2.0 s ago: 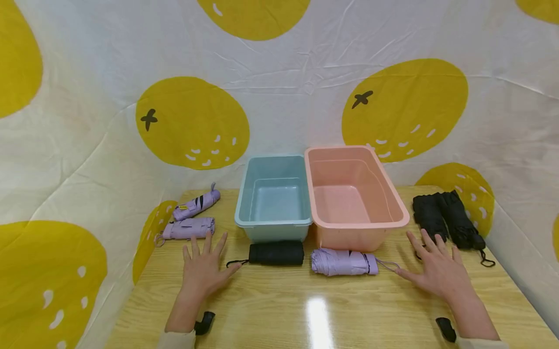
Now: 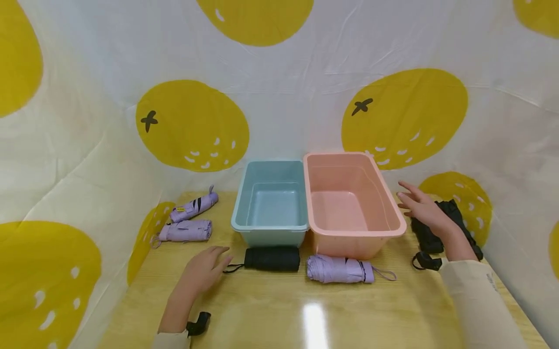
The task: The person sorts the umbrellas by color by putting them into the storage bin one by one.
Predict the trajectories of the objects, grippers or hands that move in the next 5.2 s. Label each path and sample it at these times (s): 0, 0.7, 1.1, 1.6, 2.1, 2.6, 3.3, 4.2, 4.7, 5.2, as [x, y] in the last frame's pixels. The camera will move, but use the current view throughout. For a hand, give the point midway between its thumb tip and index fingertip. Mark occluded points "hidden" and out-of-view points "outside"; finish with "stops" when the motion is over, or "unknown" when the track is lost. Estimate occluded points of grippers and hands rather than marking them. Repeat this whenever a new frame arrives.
lavender folded umbrella: [186, 231] [186, 231] [186, 231] [186, 231] [190, 231] [191, 232] [196, 235] [198, 244] [194, 243] [190, 229]
left hand: [228, 254] [223, 256] [209, 251] [199, 240] [197, 238] [193, 239] [203, 234] [202, 234] [198, 233] [194, 219]
right hand: [401, 188] [390, 184] [384, 184] stops

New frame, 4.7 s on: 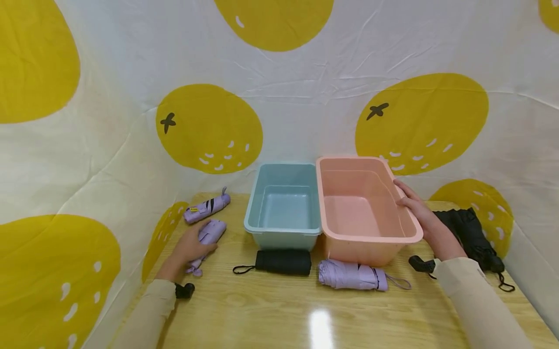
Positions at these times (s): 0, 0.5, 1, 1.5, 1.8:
lavender folded umbrella: [206, 243] [203, 229] [218, 202] [250, 185] [268, 180]
left hand: [210, 233] [207, 220] [224, 190] [256, 173] [272, 170]

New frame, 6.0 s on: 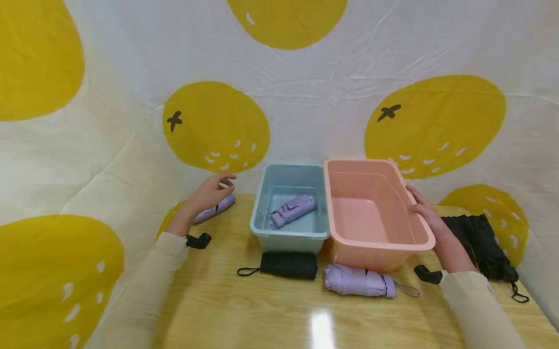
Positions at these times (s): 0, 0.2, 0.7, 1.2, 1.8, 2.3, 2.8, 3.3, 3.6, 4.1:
lavender folded umbrella with black and yellow print: [213, 209] [213, 209] [213, 208] [213, 208] [214, 212] [214, 212] [213, 217] [212, 203] [220, 189] [248, 173]

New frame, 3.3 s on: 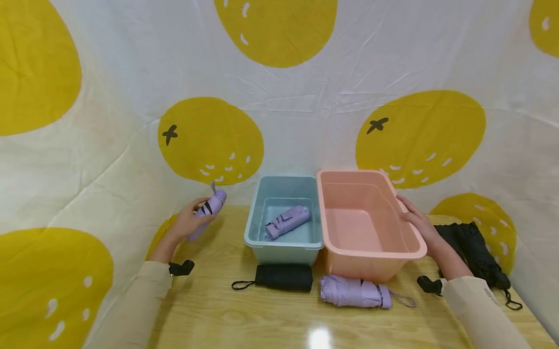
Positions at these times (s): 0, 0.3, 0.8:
lavender folded umbrella with black and yellow print: [206, 213] [214, 199] [241, 183]
left hand: [210, 207] [218, 194] [245, 179]

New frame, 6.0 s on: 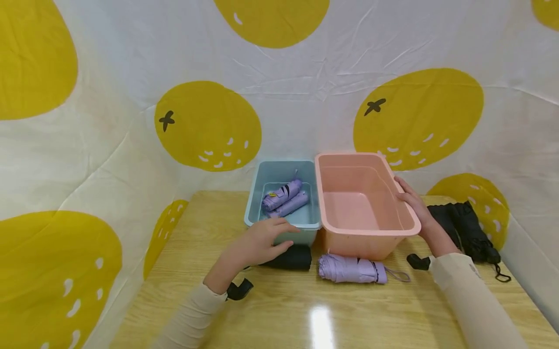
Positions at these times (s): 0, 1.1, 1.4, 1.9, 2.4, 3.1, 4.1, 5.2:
black folded umbrella: [286, 258] [286, 258] [286, 258] [284, 257] [286, 262] [255, 264] [217, 233] [218, 211]
left hand: [295, 242] [271, 233] [279, 251] [288, 262] [292, 270] [261, 266] [224, 228] [225, 204]

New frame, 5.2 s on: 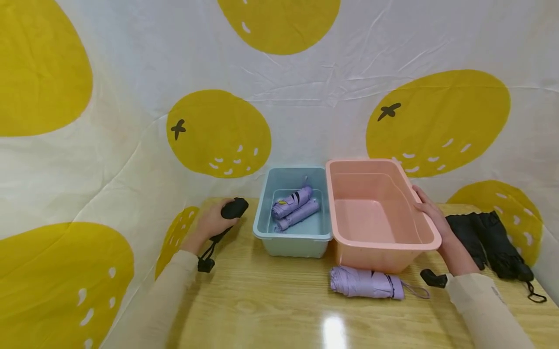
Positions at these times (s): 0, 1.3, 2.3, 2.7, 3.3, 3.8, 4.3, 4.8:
black folded umbrella: [227, 218] [306, 167] [375, 180] [377, 191] [376, 195] [376, 199] [372, 199] [372, 205]
left hand: [234, 210] [318, 162] [391, 177] [391, 188] [387, 188] [383, 189] [376, 190] [376, 195]

